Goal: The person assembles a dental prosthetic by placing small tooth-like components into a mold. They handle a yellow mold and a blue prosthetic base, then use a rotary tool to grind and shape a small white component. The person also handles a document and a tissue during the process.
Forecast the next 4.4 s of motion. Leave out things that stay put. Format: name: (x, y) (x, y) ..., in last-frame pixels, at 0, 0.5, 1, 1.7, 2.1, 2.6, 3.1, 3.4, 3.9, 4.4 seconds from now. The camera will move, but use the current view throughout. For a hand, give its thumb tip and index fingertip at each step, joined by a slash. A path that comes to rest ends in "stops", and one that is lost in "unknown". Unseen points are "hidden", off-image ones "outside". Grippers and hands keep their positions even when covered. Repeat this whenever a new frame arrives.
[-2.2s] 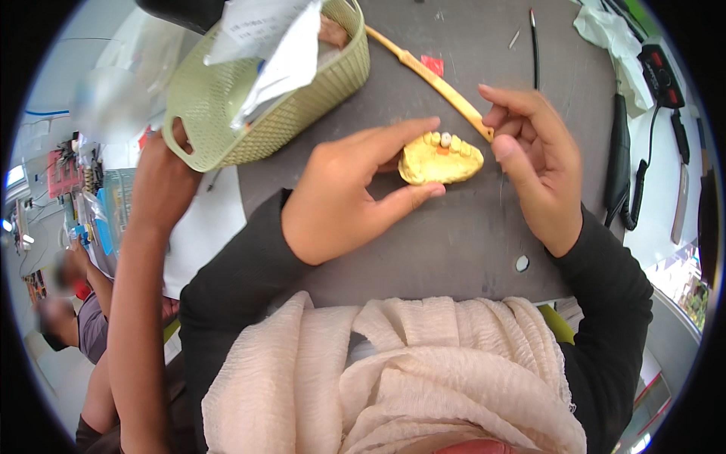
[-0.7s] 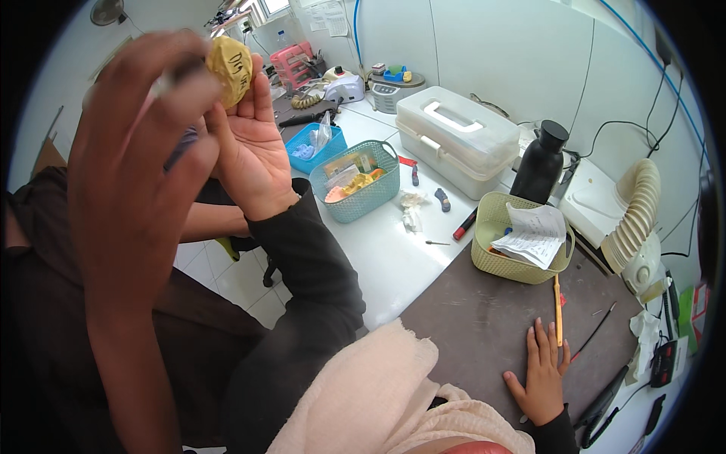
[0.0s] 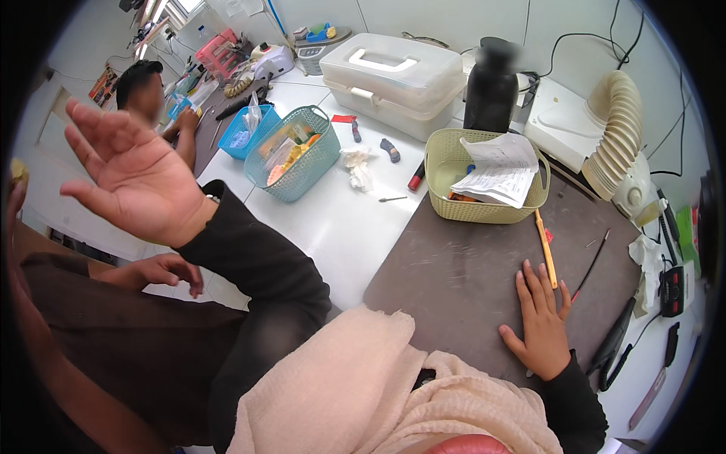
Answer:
blue prosthetic base with a tooth: (390, 150) (390, 150) (391, 152) (371, 136) (390, 139) (465, 212) (513, 298) (520, 308) (518, 309) (518, 314)
left hand: (66, 213)/(74, 120) (384, 156)/(399, 137) (391, 152)/(397, 143) (383, 137)/(383, 126) (403, 141)/(404, 126) (459, 204)/(472, 189) (497, 291)/(514, 278) (502, 302)/(521, 286) (502, 305)/(519, 284) (498, 312)/(523, 296)
right hand: (504, 331)/(523, 276) (508, 329)/(524, 274) (511, 320)/(522, 266) (508, 326)/(524, 271) (506, 324)/(523, 270) (504, 312)/(522, 265) (512, 315)/(529, 286) (519, 314)/(530, 300) (515, 316)/(525, 302) (513, 320)/(528, 299)

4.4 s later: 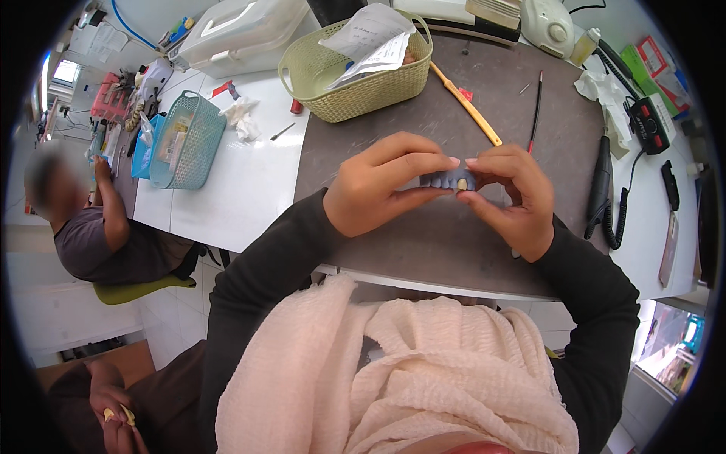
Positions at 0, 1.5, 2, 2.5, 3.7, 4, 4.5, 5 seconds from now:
blue prosthetic base with a tooth: (449, 180) (344, 116) (346, 120) (343, 114) (349, 109) (418, 160) (408, 171) (242, 84)
left hand: (438, 194)/(455, 161) (359, 125)/(331, 99) (360, 129)/(333, 103) (358, 124)/(332, 99) (361, 121)/(340, 91) (414, 171)/(419, 143) (402, 183)/(413, 164) (250, 88)/(242, 80)
right hand: (464, 198)/(467, 164) (479, 176)/(490, 126) (477, 178)/(482, 135) (477, 179)/(478, 141) (475, 180)/(474, 145) (461, 215)/(448, 174) (463, 214)/(445, 177) (469, 218)/(448, 177)

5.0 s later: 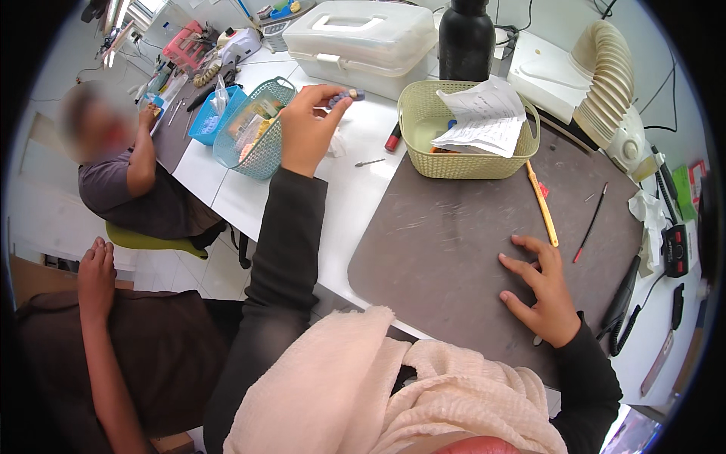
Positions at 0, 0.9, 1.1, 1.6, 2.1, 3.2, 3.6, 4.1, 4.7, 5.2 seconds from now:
blue prosthetic base with a tooth: (345, 96) (364, 107) stops
small crumpled white tissue: (337, 142) (337, 142) (337, 142) (338, 129) (513, 287) (489, 302) (491, 287) (498, 290) (501, 289) (502, 293)
printed paper order form: (483, 117) (483, 117) (483, 117) (483, 117) (483, 117) (483, 117) (483, 117) (445, 94) (431, 86) (452, 96)
left hand: (352, 104)/(345, 93) (325, 77)/(326, 88) (325, 79)/(318, 64) (332, 128)/(329, 112) (485, 290)/(511, 288) (484, 289)/(487, 276) (463, 180)/(457, 152) (422, 137)/(409, 100) (406, 129)/(396, 96) (415, 129)/(402, 117)
right hand: (509, 299)/(506, 260) (502, 315)/(503, 260) (502, 315)/(503, 260) (502, 313)/(503, 260) (510, 304)/(503, 277) (508, 305)/(510, 291) (509, 293)/(512, 281) (514, 293)/(516, 277) (517, 291)/(519, 278) (518, 293)/(520, 281)

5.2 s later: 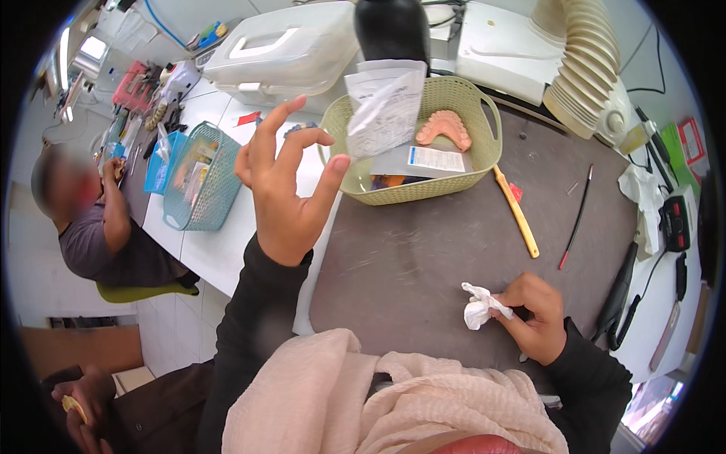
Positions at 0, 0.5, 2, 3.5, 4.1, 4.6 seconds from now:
small crumpled white tissue: (482, 306) (496, 294) (497, 277) (507, 269) (506, 276) (504, 275)
left hand: (342, 161)/(325, 148) (458, 308)/(474, 267) (487, 295)/(481, 273) (490, 289)/(483, 271) (489, 293)/(481, 272) (488, 296)/(482, 274)
right hand: (495, 312)/(496, 301) (504, 299)/(507, 293) (507, 272)/(512, 274) (518, 260)/(521, 257) (514, 266)/(522, 268) (512, 269)/(523, 273)

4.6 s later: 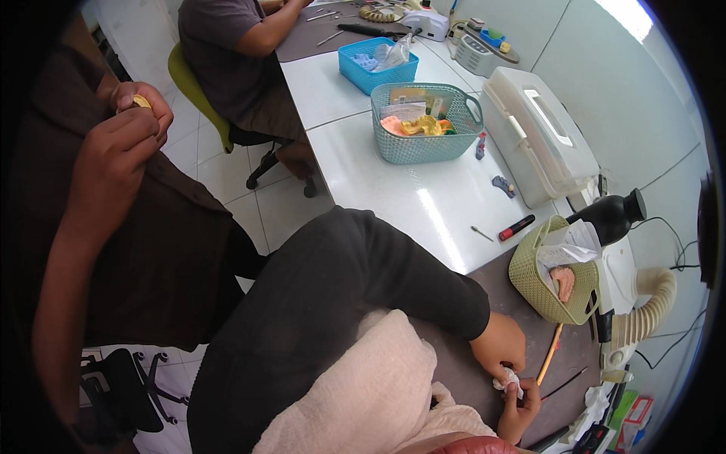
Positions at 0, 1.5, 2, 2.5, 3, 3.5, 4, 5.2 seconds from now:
small crumpled white tissue: (508, 381) (507, 383) (517, 372) (525, 368) (523, 358) (520, 361) (525, 362) (594, 356)
small white tooth crown: hidden (89, 154) (89, 154) (89, 154) (89, 154) hidden hidden (502, 354)
left hand: (499, 385)/(499, 371) (502, 384)/(498, 369) (506, 376)/(509, 364) (515, 364)/(525, 358) (538, 352)/(561, 346) (381, 209)/(408, 206) (366, 302)/(375, 284) (551, 351)/(545, 381)
right hand: (512, 382)/(513, 389) (515, 382)/(513, 385) (523, 377)/(521, 377) (524, 374)/(534, 365) (526, 374)/(531, 362) (525, 375)/(527, 365) (530, 376)/(533, 365) (521, 388)/(534, 380)

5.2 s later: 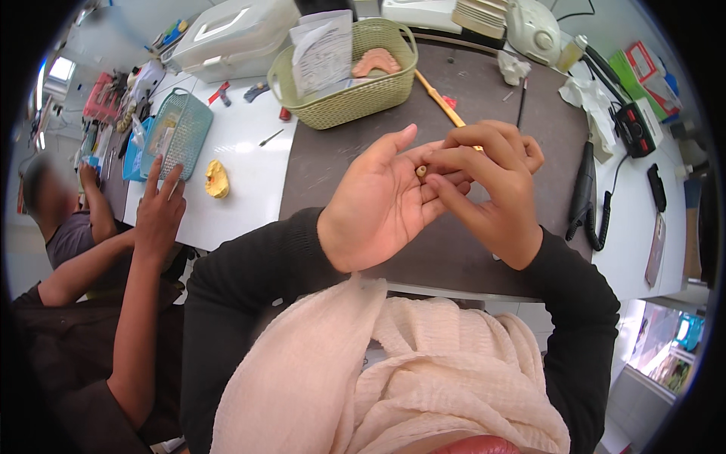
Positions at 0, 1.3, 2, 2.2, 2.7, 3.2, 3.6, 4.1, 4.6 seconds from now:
small white tooth crown: (421, 171) (438, 132) (459, 142) (459, 145) (460, 142) (460, 143) (466, 144) (505, 155) (514, 193)
black rotary tool handpiece: (582, 187) (582, 187) (655, 163) hidden (635, 130) (664, 123) (698, 233) (682, 178) (579, 147)
left hand: (404, 124)/(462, 147) (437, 137)/(444, 123) (453, 146)/(460, 135) (454, 148)/(461, 136) (456, 150)/(460, 137) (460, 149)/(465, 138) (468, 148)/(474, 139) (495, 160)/(505, 147) (499, 152)/(510, 142)
right hand: (444, 182)/(439, 163) (569, 124)/(574, 110) (664, 168)/(650, 104) unknown

